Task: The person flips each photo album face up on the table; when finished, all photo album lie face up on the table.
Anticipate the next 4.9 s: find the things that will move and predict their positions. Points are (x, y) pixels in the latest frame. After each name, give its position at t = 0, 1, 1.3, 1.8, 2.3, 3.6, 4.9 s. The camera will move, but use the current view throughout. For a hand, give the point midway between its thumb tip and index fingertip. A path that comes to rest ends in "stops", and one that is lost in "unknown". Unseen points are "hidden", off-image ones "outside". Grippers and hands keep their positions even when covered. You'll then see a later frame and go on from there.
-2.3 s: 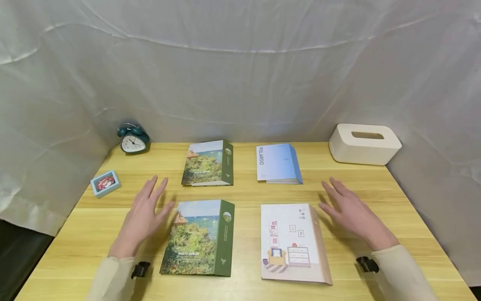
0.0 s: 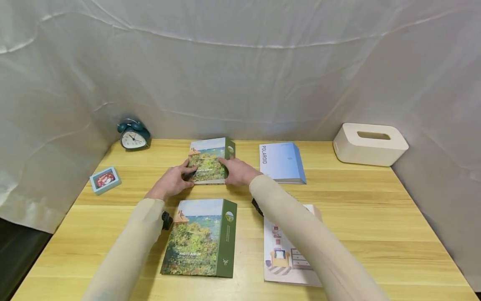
small green landscape photo album: (211, 161) (211, 159) (210, 158) (209, 155) (206, 152) (203, 150) (200, 150)
left hand: (198, 174) (202, 174) (204, 174) (208, 170) (206, 164) (205, 155) (200, 155)
right hand: (223, 169) (221, 166) (221, 165) (221, 162) (215, 158) (208, 155) (203, 164)

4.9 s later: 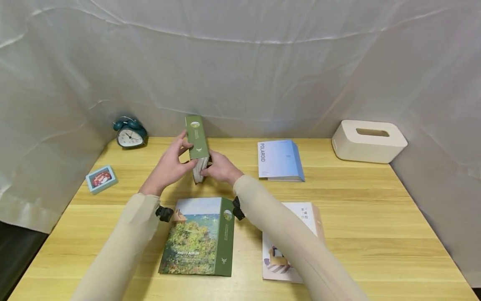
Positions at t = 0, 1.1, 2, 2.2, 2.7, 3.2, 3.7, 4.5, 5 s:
small green landscape photo album: (198, 148) (196, 147) (195, 149) (196, 150) (196, 152) (197, 155) (197, 156) (194, 160) (193, 160)
left hand: (197, 154) (192, 152) (184, 158) (182, 160) (180, 163) (180, 165) (179, 166) (176, 169) (174, 170)
right hand: (201, 162) (203, 158) (202, 160) (202, 161) (201, 164) (203, 166) (207, 167) (205, 170) (205, 171)

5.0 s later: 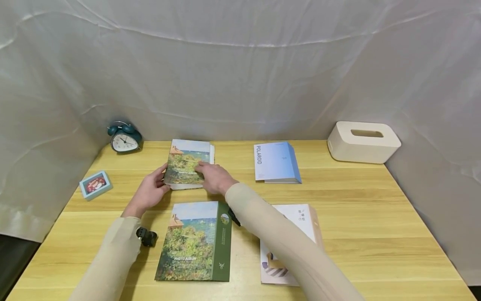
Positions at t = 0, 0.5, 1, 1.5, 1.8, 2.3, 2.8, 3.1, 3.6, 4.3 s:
left hand: (170, 174) (169, 173) (168, 174) (168, 173) (191, 168) (232, 158) (256, 164) (265, 169) (274, 174) (273, 175)
right hand: (202, 175) (201, 176) (203, 175) (215, 168) (237, 161) (280, 156) (295, 165) (295, 168) stops

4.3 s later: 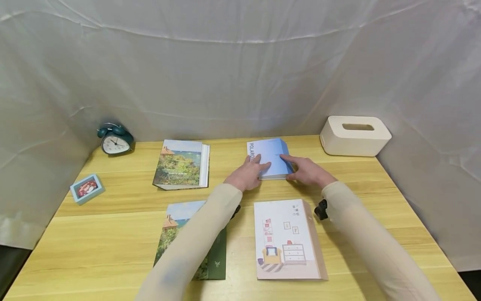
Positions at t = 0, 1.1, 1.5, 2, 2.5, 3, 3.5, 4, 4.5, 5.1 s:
blue Polaroid photo album: (270, 159) (269, 156) (269, 155) (268, 153) (268, 150) (266, 149) (264, 149) (265, 148) (263, 148) (259, 147)
left hand: (266, 172) (267, 169) (270, 169) (267, 165) (270, 160) (269, 157) (268, 153) (268, 149) (263, 147) (260, 147)
right hand: (285, 166) (286, 161) (286, 159) (284, 157) (280, 154) (278, 153) (277, 152) (276, 148) (264, 154) (259, 159)

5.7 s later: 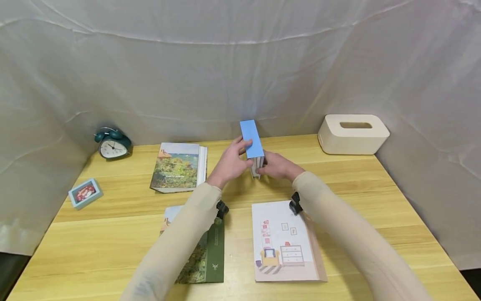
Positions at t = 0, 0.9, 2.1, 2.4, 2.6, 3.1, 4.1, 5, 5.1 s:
blue Polaroid photo album: (253, 148) (244, 148) (243, 152) (244, 153) (245, 154) (248, 158) stops
left hand: (255, 150) (250, 151) (243, 160) (243, 160) (243, 160) (242, 165) (246, 169) (242, 171) (241, 170)
right hand: (255, 159) (252, 157) (253, 161) (253, 162) (254, 163) (255, 167) stops

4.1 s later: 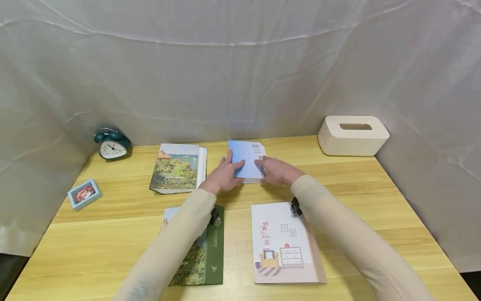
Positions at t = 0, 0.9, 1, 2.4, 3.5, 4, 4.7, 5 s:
left hand: (246, 170) (241, 172) (241, 171) (181, 242) (185, 265) stops
right hand: (258, 171) (256, 171) (257, 170) (246, 234) (212, 263) (207, 262) stops

